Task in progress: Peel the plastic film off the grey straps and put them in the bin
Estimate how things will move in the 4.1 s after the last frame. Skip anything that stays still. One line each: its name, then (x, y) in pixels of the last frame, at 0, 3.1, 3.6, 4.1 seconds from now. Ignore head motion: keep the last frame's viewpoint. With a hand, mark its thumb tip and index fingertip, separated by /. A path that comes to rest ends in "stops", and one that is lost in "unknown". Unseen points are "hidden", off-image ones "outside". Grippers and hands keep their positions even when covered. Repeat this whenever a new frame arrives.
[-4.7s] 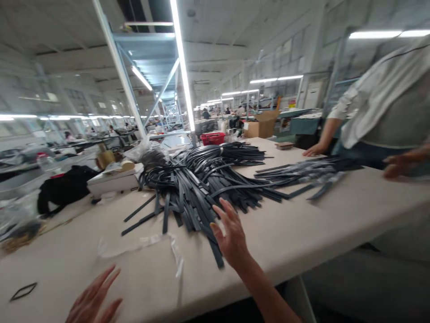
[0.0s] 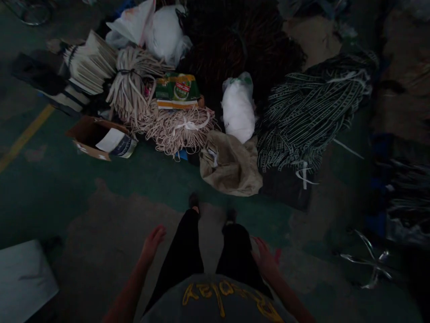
olive woven sack: (230, 164) hidden hidden (247, 149)
small strip of clear plastic film: hidden (211, 184) (210, 180) (209, 174)
left hand: (167, 222)/(168, 223) (216, 183)/(215, 182) unknown

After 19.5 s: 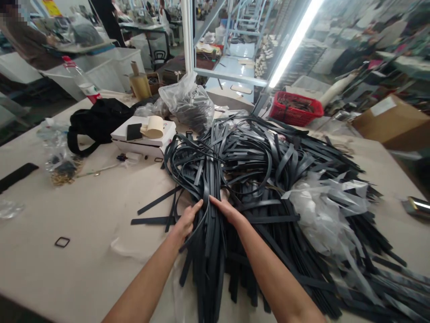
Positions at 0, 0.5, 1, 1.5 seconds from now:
large bundle of grey straps: (209, 208) (218, 203) (301, 206) (288, 222)
left hand: (205, 202)/(207, 205) (222, 208)/(215, 201) (305, 233)/(286, 208) (240, 296)/(241, 264)

